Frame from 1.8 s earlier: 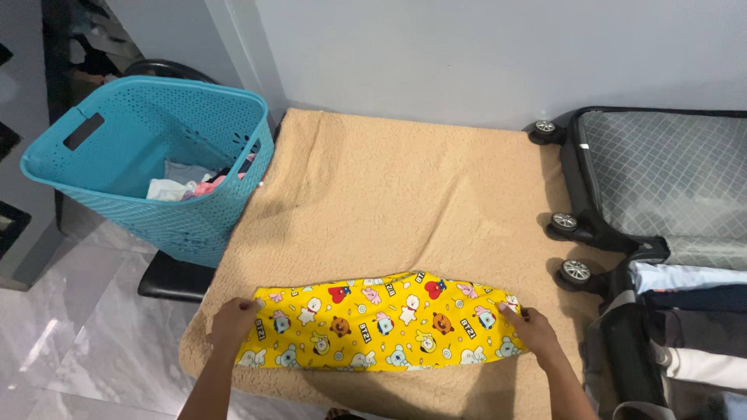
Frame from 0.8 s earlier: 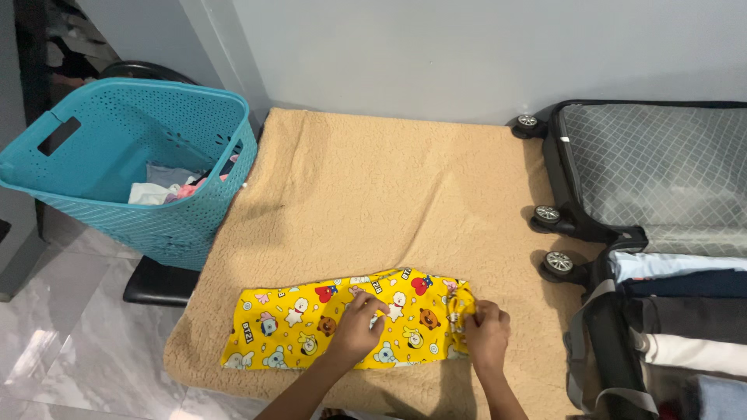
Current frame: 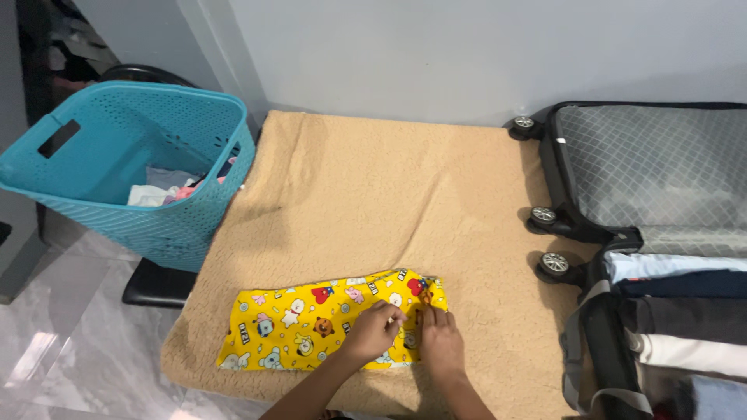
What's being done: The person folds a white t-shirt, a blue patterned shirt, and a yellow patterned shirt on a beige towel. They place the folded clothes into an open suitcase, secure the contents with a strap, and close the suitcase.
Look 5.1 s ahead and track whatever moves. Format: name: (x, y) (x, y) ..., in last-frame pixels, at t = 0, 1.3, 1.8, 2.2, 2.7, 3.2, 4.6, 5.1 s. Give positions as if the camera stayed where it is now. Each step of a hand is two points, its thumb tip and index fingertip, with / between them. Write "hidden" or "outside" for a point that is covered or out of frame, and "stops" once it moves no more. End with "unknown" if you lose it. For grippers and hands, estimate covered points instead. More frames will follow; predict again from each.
yellow cartoon-print garment: (333, 322) (315, 334) (315, 332) (315, 328) (320, 324) (322, 325) (321, 331) (323, 331)
left hand: (399, 323)/(402, 319) (419, 309)/(410, 305) (422, 306)/(404, 315) (398, 296)/(388, 287) (414, 314)/(401, 302) (398, 313)/(391, 295) (377, 320)/(358, 312) (369, 322)/(353, 316)
right hand: (426, 326)/(426, 310) (413, 343)/(433, 329) (417, 352)/(412, 331) (405, 342)/(422, 327) (414, 336)/(419, 328) (402, 339)/(417, 328) (372, 339)/(370, 332) (361, 344)/(375, 335)

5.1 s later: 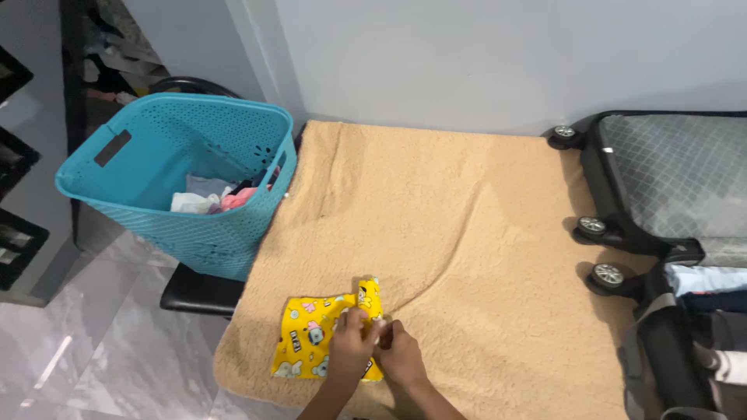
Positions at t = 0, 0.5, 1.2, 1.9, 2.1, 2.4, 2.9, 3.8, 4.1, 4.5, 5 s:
yellow cartoon-print garment: (334, 333) (346, 331) (352, 331) (462, 301) (511, 299) (600, 290) (712, 263) (645, 236) (608, 204) (615, 172) (615, 172)
gray buckle strap: hidden hidden hidden hidden hidden hidden hidden hidden hidden (573, 312) (566, 185)
left hand: (380, 324)/(364, 317) (362, 323)/(353, 318) (342, 329)/(332, 331) (422, 319)/(406, 277) (447, 327)/(435, 270) (480, 311)/(487, 261) (529, 280)/(541, 233) (523, 238)/(536, 225) (489, 218)/(491, 206) (404, 197)/(404, 186) (272, 225)/(254, 219)
right hand: (371, 347)/(385, 337) (368, 348)/(381, 336) (347, 353)/(368, 325) (413, 288)/(422, 293) (449, 279)/(448, 283) (508, 274)/(503, 264) (588, 262)/(623, 250) (689, 301)/(695, 302) (609, 342)/(597, 356) (595, 292)/(601, 284) (570, 177)/(579, 156)

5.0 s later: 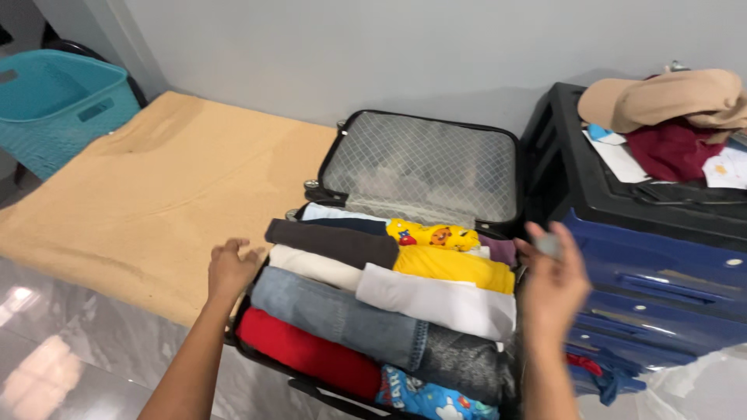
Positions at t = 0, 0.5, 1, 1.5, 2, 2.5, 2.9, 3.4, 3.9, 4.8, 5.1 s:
gray buckle strap: (539, 251) (467, 276) (512, 291) (522, 294) (524, 293) (535, 299) (518, 303) (502, 301) (496, 299) (466, 298) (433, 288)
gray buckle strap: hidden (282, 304) (275, 272) (265, 269) (275, 245) (288, 223) (429, 277) (428, 273) (412, 269) (353, 267) (320, 259)
left hand: (258, 252)/(242, 244) (288, 289)/(297, 303) (260, 268)/(255, 261) (250, 261)/(253, 256) (254, 226)/(269, 215) (262, 195)/(271, 194) (420, 236)/(430, 230) (429, 260)/(439, 250) (421, 260)/(431, 251) (392, 256)/(395, 249) (378, 256)/(377, 238)
right hand: (542, 243)/(554, 223) (425, 253)/(441, 236) (471, 271)/(487, 252) (480, 272)/(497, 254) (481, 271)/(498, 252) (497, 267)/(509, 245) (477, 262)/(476, 240) (462, 268)/(454, 251) (456, 268)/(445, 253) (425, 279)/(425, 262) (441, 270)/(452, 254)

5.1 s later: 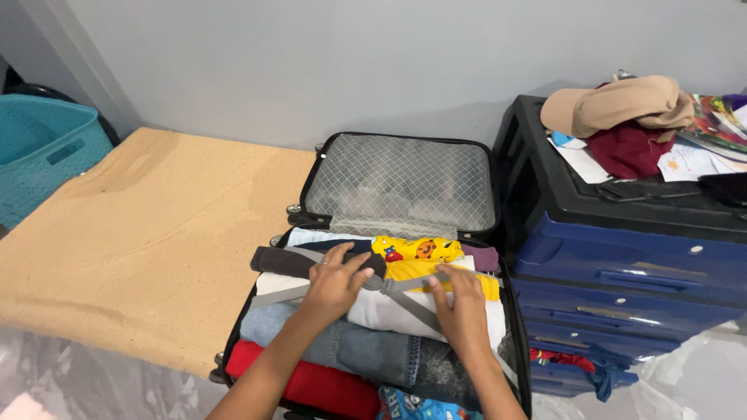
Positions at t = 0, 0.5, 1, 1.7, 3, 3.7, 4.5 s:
dark teal hard-shell suitcase: (388, 268) (388, 268) (418, 299) (429, 302) (404, 231) (393, 270) (370, 225)
gray buckle strap: (426, 301) (421, 321) (421, 321) (421, 321) (421, 321) hidden hidden
gray buckle strap: (315, 278) (316, 342) (316, 342) (316, 342) (316, 342) hidden hidden
left hand: (369, 274)/(367, 256) (362, 271)/(362, 261) (317, 247)/(319, 246) (313, 269)/(311, 263) (242, 220)/(236, 210) (244, 277)/(236, 263) (209, 181)/(210, 190)
right hand: (431, 283)/(441, 266) (440, 275)/(444, 275) (521, 268)/(527, 261) (565, 301)/(569, 284) (567, 212)/(602, 186) (548, 285)/(569, 275) (493, 177)/(494, 164)

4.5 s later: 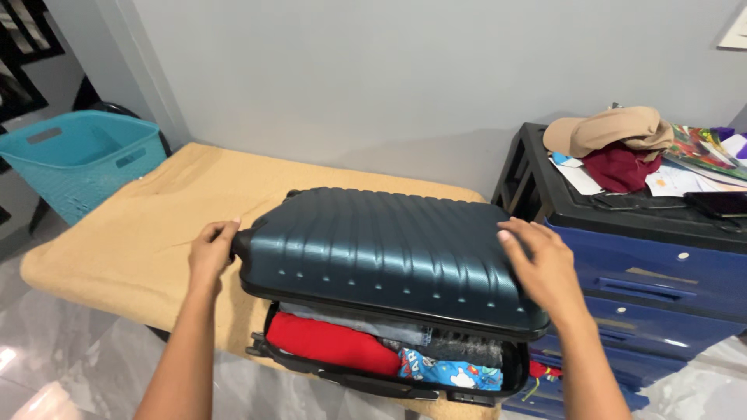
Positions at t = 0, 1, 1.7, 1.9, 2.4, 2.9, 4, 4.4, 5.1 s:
dark teal hard-shell suitcase: (391, 280) (374, 266) (275, 284) (254, 296) (245, 330) (261, 335) (302, 292) (277, 293) (234, 297)
left hand: (236, 222)/(236, 229) (227, 264)/(237, 264) (330, 247)/(328, 242) (335, 252)/(326, 247) (315, 333)/(297, 306) (240, 316)/(242, 318) (200, 332)/(196, 332) (128, 332)/(131, 342) (181, 315)/(164, 294)
right hand: (504, 235)/(504, 222) (475, 280)/(472, 262) (433, 257)/(422, 256) (413, 275)/(409, 268) (382, 245)/(372, 258) (393, 273)/(380, 277) (415, 298)/(418, 295) (389, 326)/(400, 318) (353, 283)/(348, 276)

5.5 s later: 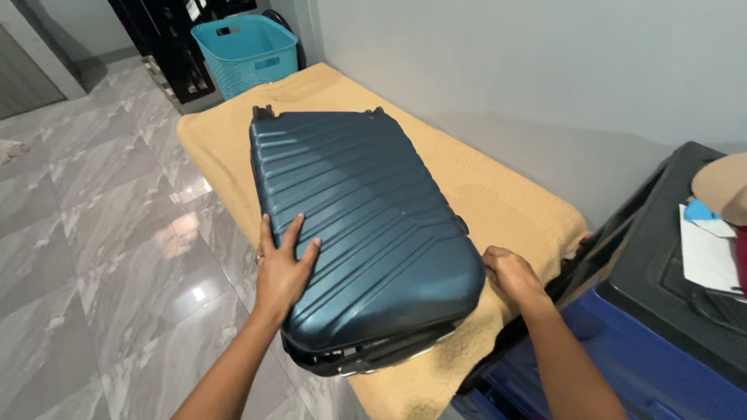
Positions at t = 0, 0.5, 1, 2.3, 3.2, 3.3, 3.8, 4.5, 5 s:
dark teal hard-shell suitcase: (356, 231) (361, 227) (414, 223) (598, 300) outside outside outside outside outside
left hand: (318, 241)/(300, 215) (324, 234)/(305, 208) (390, 233)/(368, 204) (419, 251)/(423, 248) (491, 304)/(510, 271) (501, 319)/(512, 288) (507, 407)/(537, 359) outside outside
right hand: (490, 267)/(481, 263) (471, 321)/(465, 316) (401, 353)/(401, 355) (469, 234)/(469, 214) (529, 271)/(532, 293) (541, 296)/(544, 314) (551, 372)/(559, 385) (550, 378)/(556, 393) (521, 394)/outside

